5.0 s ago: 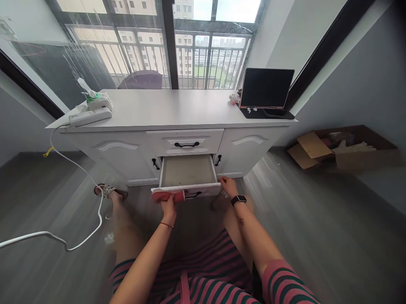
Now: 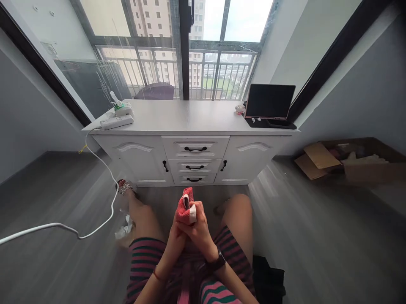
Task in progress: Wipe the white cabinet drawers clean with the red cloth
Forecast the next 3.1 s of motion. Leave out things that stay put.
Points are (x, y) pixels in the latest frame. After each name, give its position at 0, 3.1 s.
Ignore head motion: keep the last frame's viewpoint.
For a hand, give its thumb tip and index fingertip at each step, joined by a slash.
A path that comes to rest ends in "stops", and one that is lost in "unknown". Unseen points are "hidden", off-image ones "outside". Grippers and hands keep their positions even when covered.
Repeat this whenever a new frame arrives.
red cloth: (186, 208) (215, 163)
white drawer with black handle: (195, 148) (197, 172)
left hand: (192, 223)/(183, 206) (210, 173)/(217, 172)
right hand: (178, 222)/(186, 204) (196, 188)/(193, 180)

